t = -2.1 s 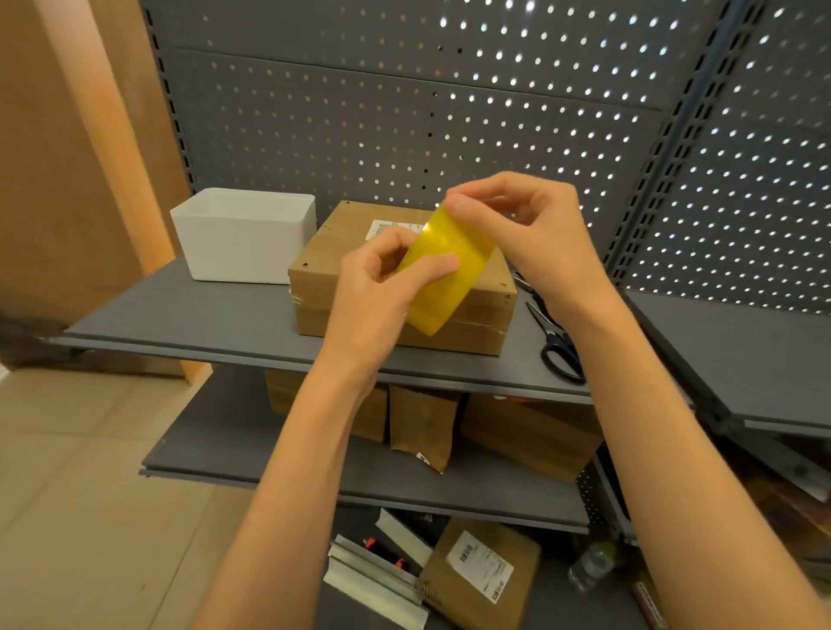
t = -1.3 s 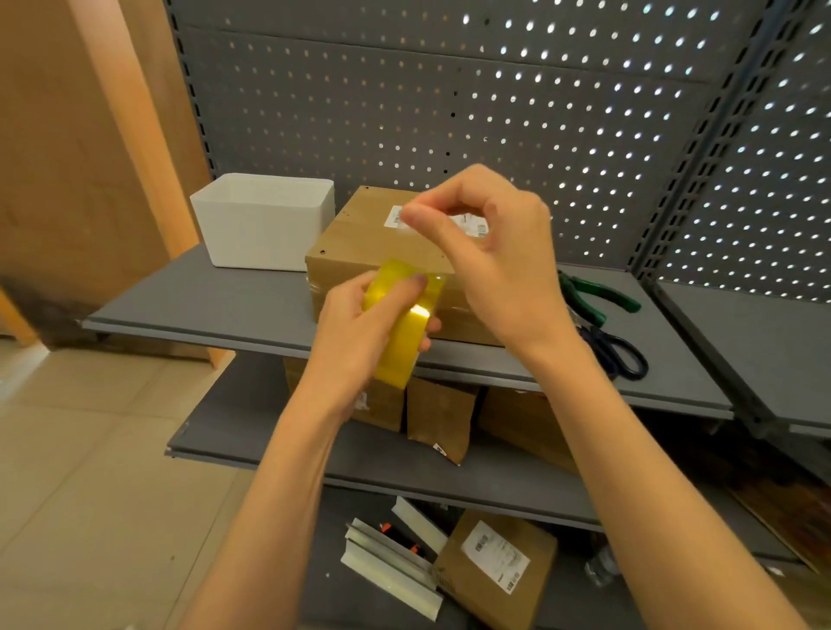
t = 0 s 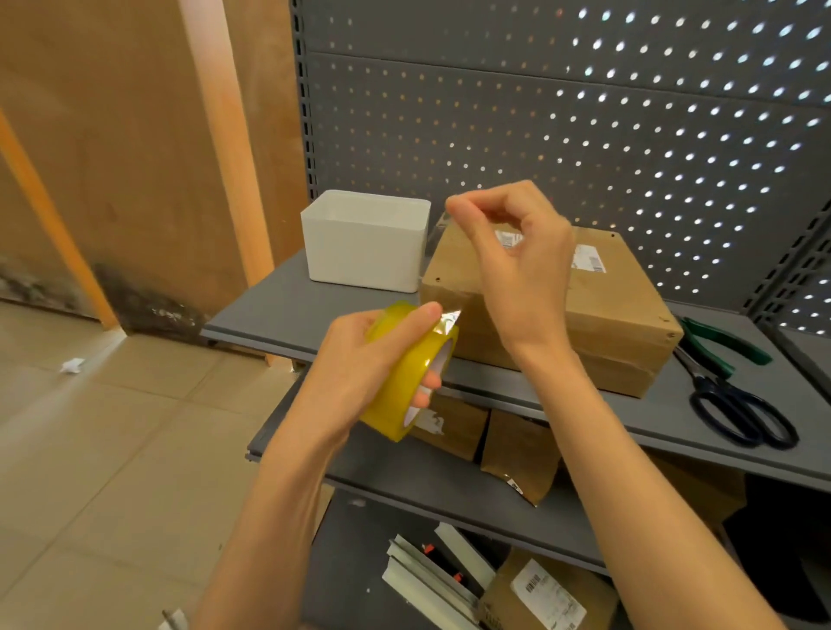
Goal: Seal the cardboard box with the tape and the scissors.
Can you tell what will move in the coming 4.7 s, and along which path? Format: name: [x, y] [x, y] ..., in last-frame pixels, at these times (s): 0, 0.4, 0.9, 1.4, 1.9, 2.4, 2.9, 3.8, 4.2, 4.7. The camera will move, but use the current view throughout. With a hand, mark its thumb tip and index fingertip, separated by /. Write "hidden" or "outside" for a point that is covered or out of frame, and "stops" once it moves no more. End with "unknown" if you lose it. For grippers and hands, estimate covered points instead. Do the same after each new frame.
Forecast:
yellow packing tape roll: [408, 372] [338, 303] [345, 263] [354, 266] [358, 280] [362, 288] [362, 289] [356, 284] [351, 289] [348, 286]
left hand: [442, 303]/[440, 345] [384, 241]/[333, 273] [396, 225]/[366, 242] [409, 231]/[386, 243] [414, 250]/[388, 260] [416, 255]/[392, 267] [416, 258]/[387, 272] [405, 261]/[403, 267] [405, 271]/[392, 274] [390, 258]/[378, 268]
right hand: [456, 199]/[453, 204] [470, 229]/[466, 236] [473, 238]/[470, 250] [483, 242]/[480, 251] [484, 256]/[488, 258] [498, 238]/[490, 243] [411, 310]/[449, 267] [419, 289]/[450, 257] stops

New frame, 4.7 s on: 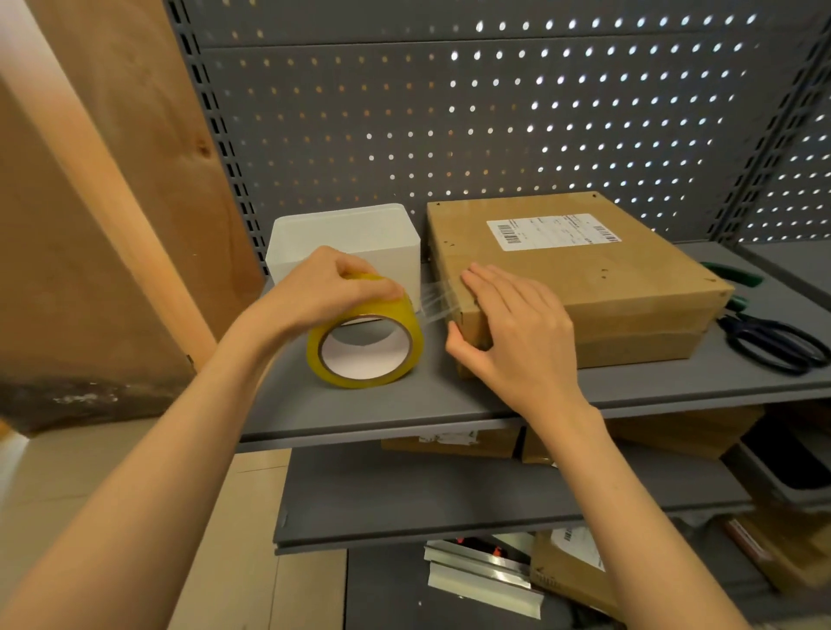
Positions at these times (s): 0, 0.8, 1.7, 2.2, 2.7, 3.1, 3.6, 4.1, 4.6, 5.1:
yellow packing tape roll: [365, 335] [346, 335] [359, 336] stops
scissors with dark blue handles: [762, 338] [762, 338] [762, 338] [762, 338] [752, 328] [752, 328] [749, 313] [776, 263] [711, 249] [486, 359]
left hand: [408, 289]/[390, 303] [403, 295]/[410, 292] [422, 294]/[420, 300] [425, 297]/[422, 305] [428, 295]/[423, 305] [429, 295]/[423, 304] [430, 295]/[422, 304] stops
right hand: [454, 315]/[469, 271] [451, 318]/[469, 273] [579, 244]/[588, 216] [766, 318]/[772, 306] [746, 334]/[772, 329] [750, 336]/[780, 326] [750, 322]/[779, 312] [754, 277]/[798, 274] [650, 259]/[699, 255] [455, 371]/[495, 370]

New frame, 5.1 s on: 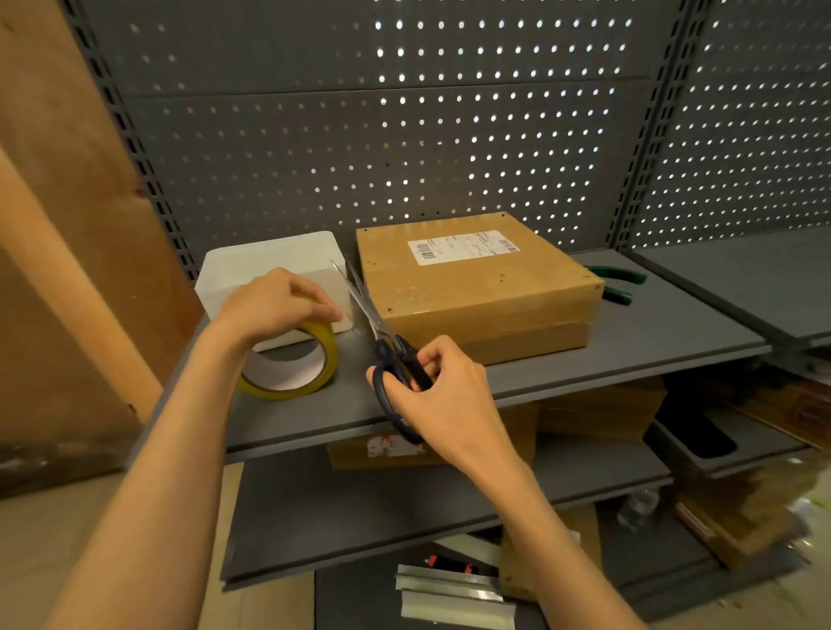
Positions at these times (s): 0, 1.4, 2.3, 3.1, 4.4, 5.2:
scissors with dark blue handles: [392, 356] [395, 412] [381, 381] [386, 383] [439, 320] [620, 317]
left hand: [347, 309]/[342, 315] [343, 308]/[342, 316] [344, 309]/[342, 318] [346, 309]/[344, 318] [334, 304]/[300, 322] [324, 301]/[295, 323]
right hand: [369, 371]/[409, 368] [384, 421]/[424, 426] [368, 385]/[401, 400] [374, 389]/[403, 403] [423, 329]/[447, 333] [621, 327]/[638, 329]

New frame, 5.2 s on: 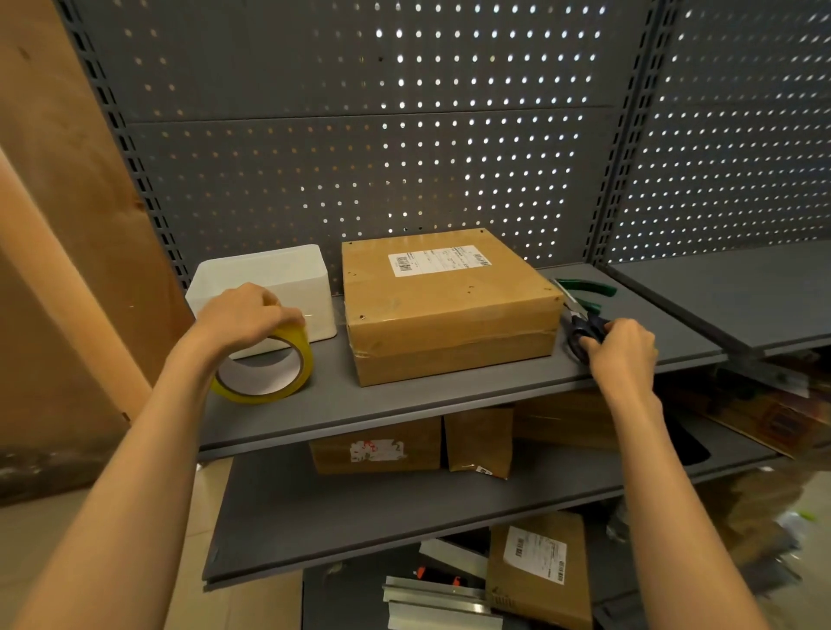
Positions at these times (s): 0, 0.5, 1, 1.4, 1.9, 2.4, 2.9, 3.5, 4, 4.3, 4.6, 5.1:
yellow packing tape roll: [262, 360] [262, 343] [265, 329] [266, 330] [241, 345] [252, 368] stops
scissors with dark blue handles: [582, 326] [574, 336] [585, 343] stops
left hand: [306, 308]/[279, 329] [294, 298]/[265, 319] [288, 294]/[272, 300] [289, 302]/[273, 309] [263, 323]/[246, 331] [294, 382]/[269, 371] [373, 359]/[363, 268] [376, 379]/[346, 300] [362, 335]/[337, 305] [367, 332]/[348, 316] [360, 322]/[350, 297] [356, 319]/[352, 312]
right hand: [586, 336]/[602, 338] [582, 335]/[594, 334] [515, 273]/[512, 262] [351, 345]/[367, 277] [354, 348]/[369, 286] [354, 348]/[370, 286] [360, 361]/[342, 280] [376, 349]/[376, 276] [375, 345]/[361, 286] [370, 331]/[359, 283] [374, 337]/[353, 294] [381, 343]/[353, 294]

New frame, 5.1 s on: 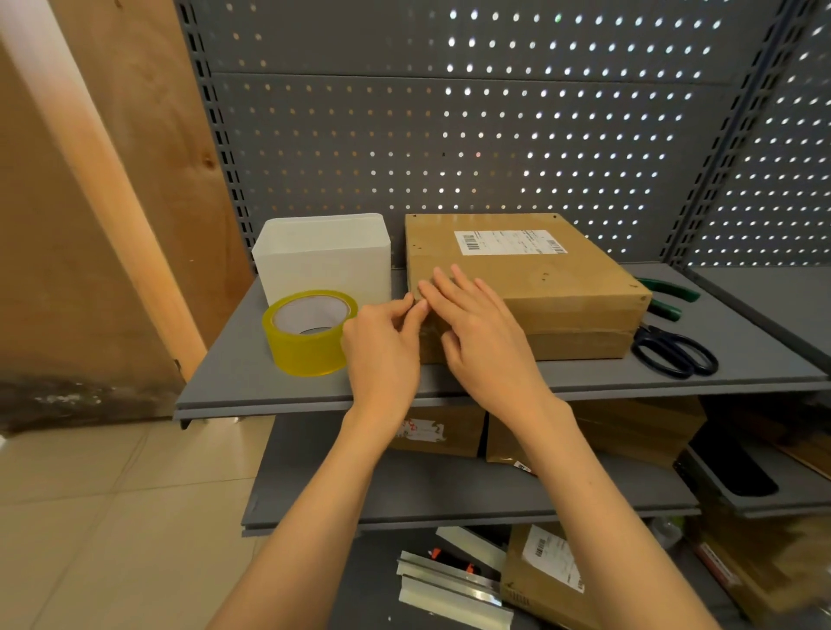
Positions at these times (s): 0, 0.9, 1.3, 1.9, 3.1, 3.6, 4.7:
yellow packing tape roll: [312, 333] [298, 294] [346, 301] [546, 359] [612, 345] [632, 333] [630, 341]
left hand: [423, 293]/[417, 285] [334, 295]/[313, 259] [377, 271]/[370, 274] [574, 328]/[540, 311] [615, 280]/[610, 302] [623, 282]/[619, 291] [613, 286]/[613, 295]
right hand: [445, 320]/[423, 266] [406, 293]/[390, 255] [377, 253]/[365, 213] [521, 299]/[508, 291] [548, 220]/[550, 223] [529, 249]/[528, 256] [539, 272]/[518, 253]

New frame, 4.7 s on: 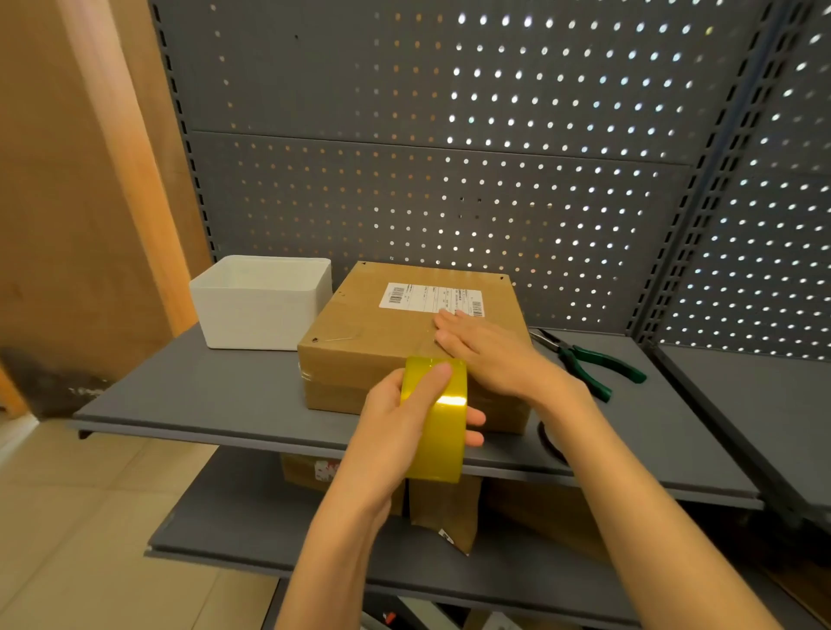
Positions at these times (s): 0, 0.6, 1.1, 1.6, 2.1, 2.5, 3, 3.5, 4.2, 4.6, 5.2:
yellow packing tape roll: [434, 418] [430, 439] [431, 441] [428, 480] [426, 482] [421, 479] [419, 472] stops
scissors with dark blue handles: [549, 439] [549, 439] [549, 439] [549, 439] [549, 439] [549, 439] [565, 418] [584, 363] [570, 437] [548, 436] [514, 419]
left hand: [450, 358]/[463, 367] [442, 377]/[454, 397] [442, 382]/[455, 403] [432, 400]/[448, 435] [437, 393]/[404, 403] [428, 391]/[407, 386] [423, 384]/[407, 385] [422, 383]/[422, 372] [411, 374]/[419, 373] stops
right hand: [436, 332]/[432, 311] [419, 322]/[434, 300] [401, 320]/[418, 298] [399, 316]/[408, 296] [406, 293]/[406, 290] [580, 327]/[563, 321] [562, 419]/[583, 415] [581, 364]/[588, 370] [549, 462]/[564, 439] [530, 448]/[543, 440] [498, 427]/[513, 435]

